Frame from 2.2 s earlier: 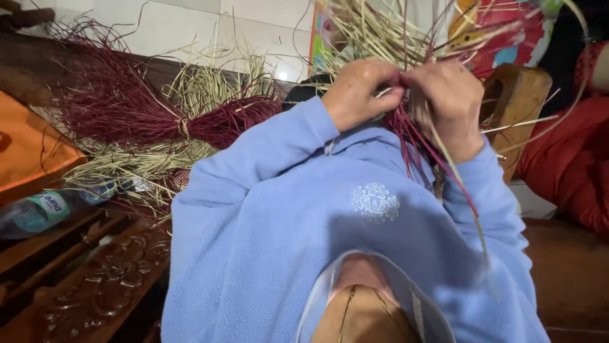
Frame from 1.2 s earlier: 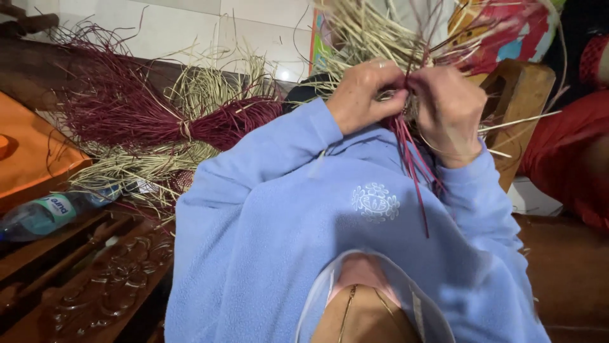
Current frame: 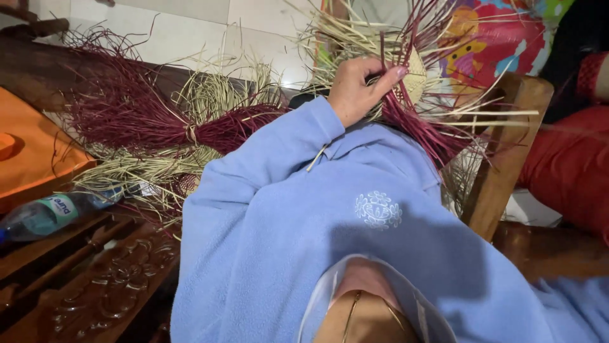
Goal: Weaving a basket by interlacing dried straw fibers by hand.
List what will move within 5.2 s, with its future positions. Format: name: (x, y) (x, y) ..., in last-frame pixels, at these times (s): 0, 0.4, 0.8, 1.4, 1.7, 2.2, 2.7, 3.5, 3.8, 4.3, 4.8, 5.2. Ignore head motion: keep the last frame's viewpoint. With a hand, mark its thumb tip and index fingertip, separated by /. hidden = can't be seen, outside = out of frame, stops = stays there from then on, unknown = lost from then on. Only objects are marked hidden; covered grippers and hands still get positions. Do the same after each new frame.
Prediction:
partly woven straw basket: (404, 78) (408, 81) (407, 86) (390, 83) (389, 85) (401, 88) (403, 88) (426, 92) (436, 90) (432, 81) (421, 74) (422, 77)
left hand: (402, 71)/(396, 81) (406, 83)/(378, 95) (271, 96)/(260, 69) (370, 109)/(359, 94) (373, 96)/(364, 94) (382, 97)/(368, 106) (389, 97)/(379, 107) (412, 101)/(407, 100) (424, 101)/(416, 100) (421, 97)/(409, 90) (422, 100)/(421, 90) (424, 100)/(415, 97)
right hand: (534, 169)/(565, 137) (386, 129)/(424, 84) (387, 116)/(405, 100) (372, 119)/(375, 102) (365, 127)/(371, 109) (382, 110)/(390, 107) (387, 117)/(393, 118) (406, 131)/(407, 129) (435, 117)/(433, 108) (433, 102)/(432, 90) (425, 99)/(428, 91) (423, 102)/(430, 101)

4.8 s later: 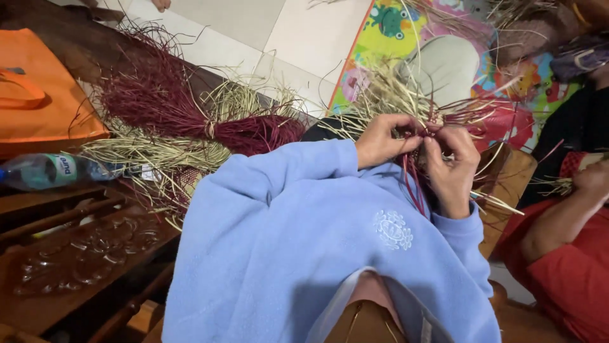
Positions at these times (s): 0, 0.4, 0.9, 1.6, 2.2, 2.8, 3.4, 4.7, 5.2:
partly woven straw basket: (425, 116) (426, 120) (427, 135) (427, 132) (436, 131) (434, 131) (432, 133) (435, 134) (436, 140)
left hand: (423, 140)/(423, 131) (425, 139)/(417, 136) (419, 135)/(404, 138) (422, 136)/(416, 130) (426, 133)/(421, 127) (429, 135)/(425, 130) (423, 136)/(421, 131) (428, 137)/(426, 132) (430, 137)/(423, 137)
right hand: (426, 136)/(429, 130) (423, 140)/(429, 141) (526, 162)/(517, 157) (315, 135)/(321, 138) (320, 152)/(320, 151) (316, 155)/(315, 155) (315, 156)/(314, 159) (314, 156)/(314, 160) (324, 165)/(320, 161)

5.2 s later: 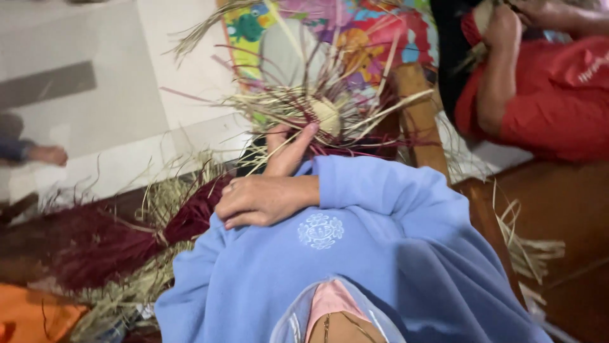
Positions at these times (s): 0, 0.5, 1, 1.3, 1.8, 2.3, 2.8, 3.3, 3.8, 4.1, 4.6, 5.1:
partly woven straw basket: (322, 118) (309, 111) (301, 114) (297, 119) (302, 119) (286, 119) (295, 120) (306, 121) (304, 118) (298, 98) (306, 102) (306, 112)
left hand: (314, 121)/(311, 122) (305, 117)/(300, 124) (270, 187)/(273, 178) (274, 133)/(266, 137) (292, 132)/(293, 131) (297, 135)/(292, 136) (293, 130)/(298, 131) (297, 133)/(300, 130) (301, 130)/(301, 125) (295, 106)/(300, 104) (300, 111)/(303, 108) (302, 116)/(306, 119)
right hand: (225, 230)/(224, 227) (304, 152)/(316, 135) (309, 143)/(314, 136) (309, 144)/(313, 142) (309, 154)/(310, 145) (283, 129)/(277, 123) (297, 155)/(295, 154) (320, 155)/(326, 152) (304, 143)/(312, 140) (299, 118)/(305, 116) (307, 144)/(302, 142) (299, 107)/(289, 104)

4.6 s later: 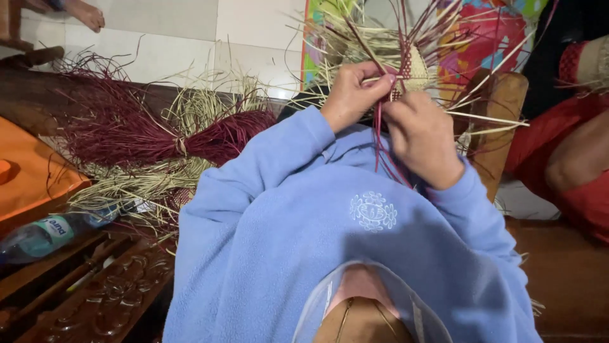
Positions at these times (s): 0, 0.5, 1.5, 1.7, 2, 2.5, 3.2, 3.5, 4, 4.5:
partly woven straw basket: (409, 71) (403, 82) (402, 83) (402, 78) (402, 79) (410, 90) stops
left hand: (393, 79)/(397, 76) (394, 85)/(396, 90) (394, 93)/(395, 83) (392, 95)/(394, 90) (390, 90)/(391, 84) (395, 95)/(395, 90) (400, 98)/(404, 94) (402, 98)/(402, 93) (395, 98)/(395, 91) (392, 95)/(392, 87)
right hand: (390, 118)/(387, 114) (403, 74)/(391, 66) (393, 86)/(398, 80) (394, 89)/(397, 87) (388, 109)/(394, 108) (422, 125)/(433, 133) (412, 99)/(401, 93) (411, 98)/(402, 88) (403, 102)/(400, 92) (396, 107)/(401, 103)

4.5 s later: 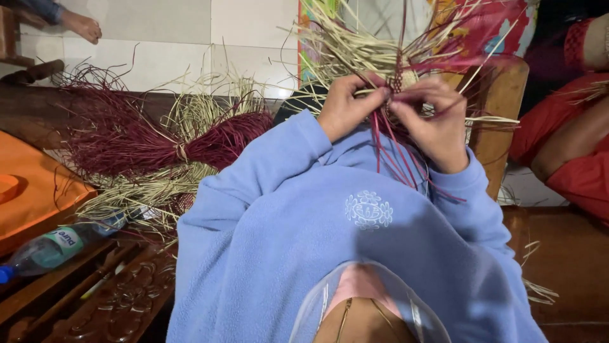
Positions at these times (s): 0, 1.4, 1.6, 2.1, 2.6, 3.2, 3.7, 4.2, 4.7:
left hand: (387, 90)/(386, 82) (389, 97)/(391, 94) (391, 98)/(391, 96) (389, 90)/(389, 88) (391, 99)/(378, 90) (384, 84)/(386, 93) stops
right hand: (390, 103)/(395, 99) (391, 98)/(388, 87) (392, 98)/(391, 88) (463, 78)/(463, 96) (319, 141)/(325, 130) (390, 109)/(397, 89) (384, 88)/(393, 85) (380, 103)/(384, 98) (393, 94)/(387, 92)

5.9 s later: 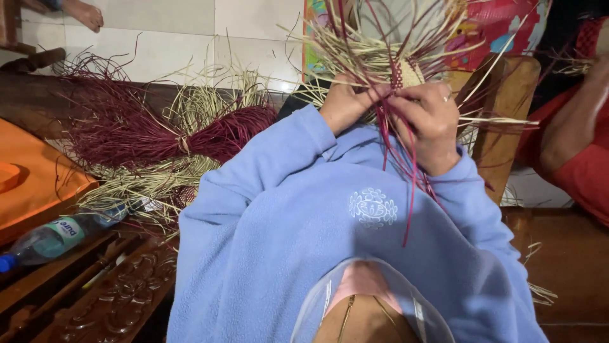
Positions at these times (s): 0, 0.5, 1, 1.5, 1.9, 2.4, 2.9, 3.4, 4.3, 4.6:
partly woven straw basket: (403, 76) (405, 81) (400, 78) (400, 75) (403, 75) (395, 80) (386, 78) stops
tied bundle of maroon straw: (184, 145) (184, 145) (184, 145) (184, 145) (184, 145) (184, 145) (184, 145) (184, 145) (176, 145) (161, 150)
left hand: (396, 83)/(392, 81) (398, 94)/(402, 89) (390, 84)/(394, 77) (396, 81)/(396, 74) (400, 86)/(395, 82) (377, 57)/(384, 55) (334, 83)/(336, 75) (204, 111)/(193, 114) (210, 137)/(211, 136) (180, 151)/(185, 145)
right hand: (392, 107)/(391, 102) (409, 70)/(407, 69) (401, 81)/(400, 79) (394, 97)/(399, 94) (383, 125)/(380, 122) (389, 148)/(396, 148) (408, 118)/(418, 117) (442, 96)/(447, 93) (256, 165)/(254, 154) (218, 163)/(213, 152)

